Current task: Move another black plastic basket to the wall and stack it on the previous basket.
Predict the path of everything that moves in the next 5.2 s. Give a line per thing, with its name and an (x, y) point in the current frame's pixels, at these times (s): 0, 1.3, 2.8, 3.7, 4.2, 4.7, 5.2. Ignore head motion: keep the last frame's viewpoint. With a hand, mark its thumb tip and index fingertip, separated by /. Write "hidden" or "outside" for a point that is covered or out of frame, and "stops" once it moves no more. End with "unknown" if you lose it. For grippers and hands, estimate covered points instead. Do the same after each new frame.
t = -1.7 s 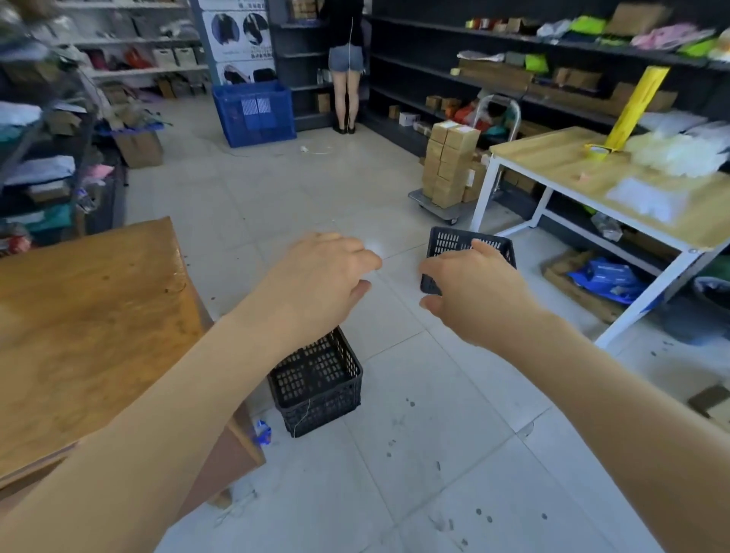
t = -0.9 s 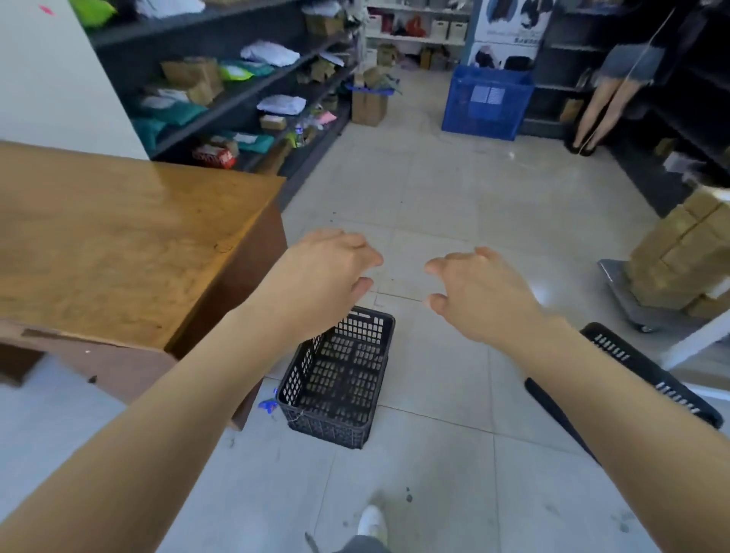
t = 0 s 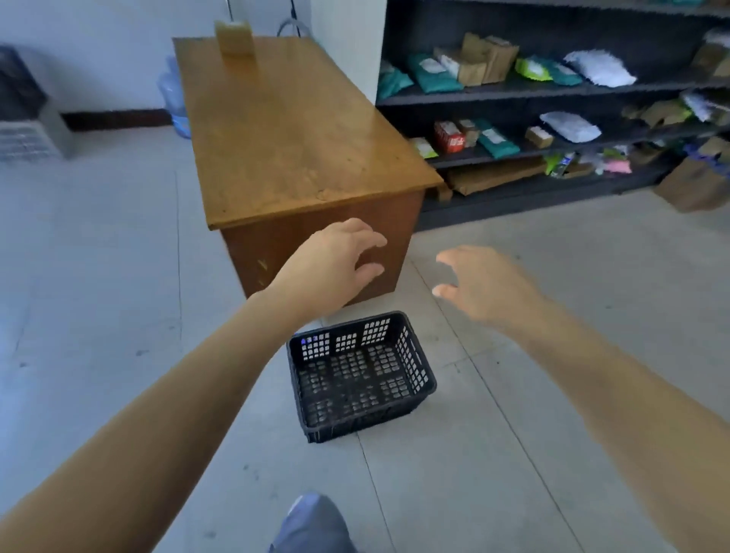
black plastic basket: (359, 374) (359, 374) (356, 380) (351, 321) (326, 328) (238, 334) (78, 339)
left hand: (384, 260)/(388, 234) (339, 338)/(332, 329) (299, 364)/(299, 374) (253, 276)/(255, 294) (164, 304)/(170, 319) outside outside
right hand: (433, 282)/(437, 249) (412, 315)/(412, 304) (407, 336)/(410, 343) (442, 258)/(446, 270) (436, 208)/(435, 234) (361, 177)/(354, 197) (208, 169)/(199, 179)

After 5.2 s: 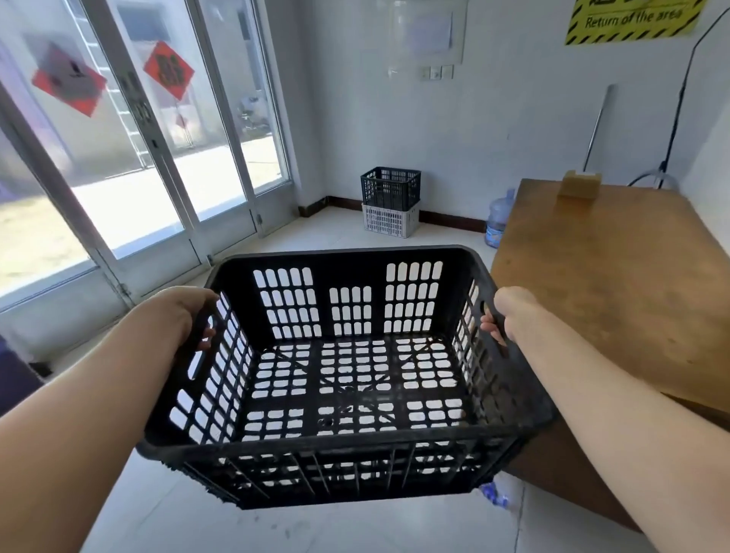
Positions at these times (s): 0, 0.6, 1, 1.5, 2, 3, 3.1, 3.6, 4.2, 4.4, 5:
black plastic basket: (348, 376) (315, 272) (321, 235) (330, 199) (353, 177) (365, 154) (366, 151) (366, 143) (375, 138) (378, 137) (386, 142)
left hand: (222, 307)/(220, 316) (227, 232)/(227, 235) (245, 203)/(246, 206) (275, 175)/(279, 174) (305, 162)/(309, 160) (335, 137)/(335, 139) (336, 136)/(336, 137) (339, 130)/(339, 132) (351, 127)/(352, 127) (354, 128)/(355, 128) (366, 133)/(367, 133)
right hand: (499, 306)/(487, 312) (418, 235)/(409, 236) (404, 207)/(396, 206) (401, 189)/(395, 189) (411, 164)/(405, 165) (411, 148)/(406, 149) (411, 145)/(406, 146) (406, 137)/(403, 138) (408, 133)/(407, 135) (411, 133)/(410, 134) (417, 138)/(415, 142)

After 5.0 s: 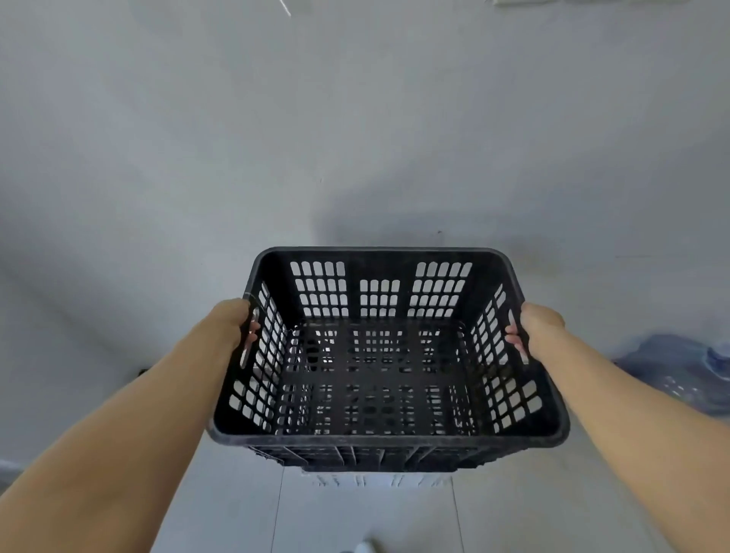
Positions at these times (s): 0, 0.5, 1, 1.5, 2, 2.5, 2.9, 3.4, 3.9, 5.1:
black plastic basket: (383, 358) (378, 346) (380, 342) (381, 339) (381, 337) (381, 340) (379, 342) (387, 380) (384, 389) (382, 371)
left hand: (244, 309)/(254, 316) (263, 307)/(271, 313) (270, 304)/(277, 310) (270, 306)/(278, 309) (270, 299)/(278, 304) (267, 306)/(275, 315) (270, 321)/(268, 334) (265, 441)/(259, 441) (312, 484)/(298, 461) (308, 439)/(286, 428)
right hand: (524, 316)/(510, 323) (506, 313)/(496, 324) (505, 303)/(497, 317) (504, 301)/(498, 316) (504, 305)/(497, 318) (505, 307)/(498, 320) (499, 322)/(508, 331) (521, 410)/(528, 429) (477, 469)/(495, 466) (447, 438)/(476, 430)

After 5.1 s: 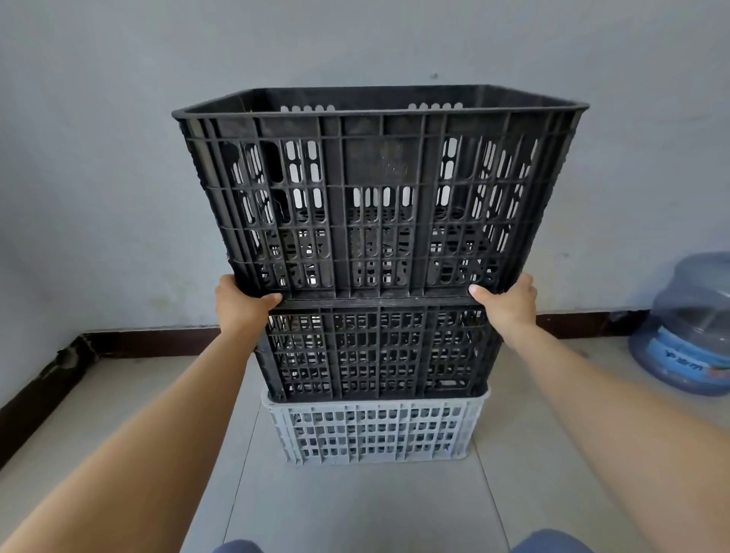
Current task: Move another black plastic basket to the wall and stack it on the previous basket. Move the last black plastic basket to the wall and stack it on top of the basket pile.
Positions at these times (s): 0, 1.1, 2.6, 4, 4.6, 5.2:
left hand: (279, 292)/(249, 280) (294, 293)/(258, 279) unknown

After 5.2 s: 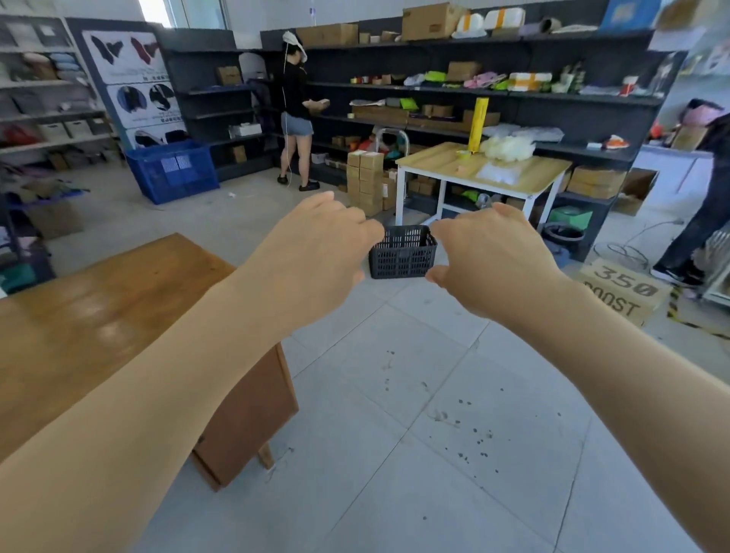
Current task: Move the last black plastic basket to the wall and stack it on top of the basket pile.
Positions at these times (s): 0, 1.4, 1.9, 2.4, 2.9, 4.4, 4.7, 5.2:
black plastic basket: (401, 252) (401, 252) (401, 252) (401, 252) (401, 252) (401, 251) (401, 250) (397, 229)
left hand: (369, 260)/(382, 225) (416, 140)/(420, 134) (408, 135)/(409, 131) (406, 130)/(408, 126) (402, 138)/(402, 135) (377, 239)/(370, 242) (375, 238)/(375, 238) (365, 212)/(367, 213)
right hand: (423, 260)/(437, 241) (435, 139)/(438, 136) (427, 135)/(429, 133) (421, 132)/(423, 131) (417, 144)/(416, 143) (426, 235)/(429, 238) (427, 232)/(427, 236) (424, 204)/(424, 208)

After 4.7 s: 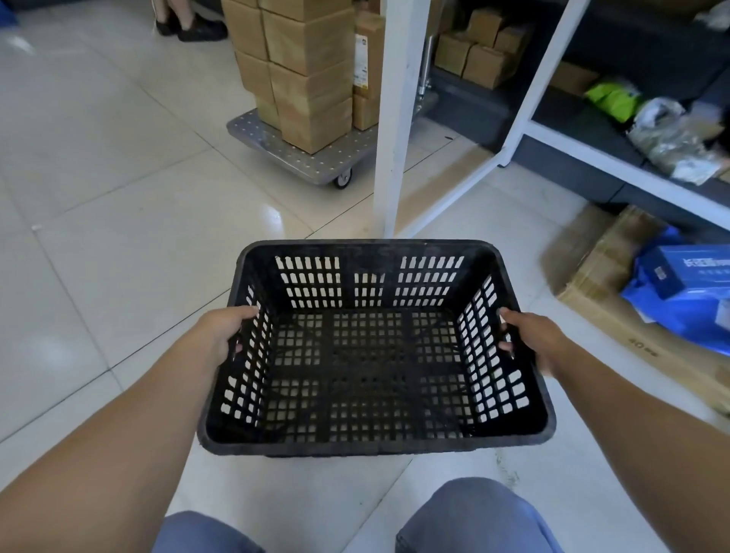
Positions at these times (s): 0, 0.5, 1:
black plastic basket: (374, 348) (335, 364) hidden
left hand: (260, 314)/(258, 319) (75, 265)/(68, 290) unknown
right hand: (498, 310)/(495, 322) (563, 224)/(553, 257) unknown

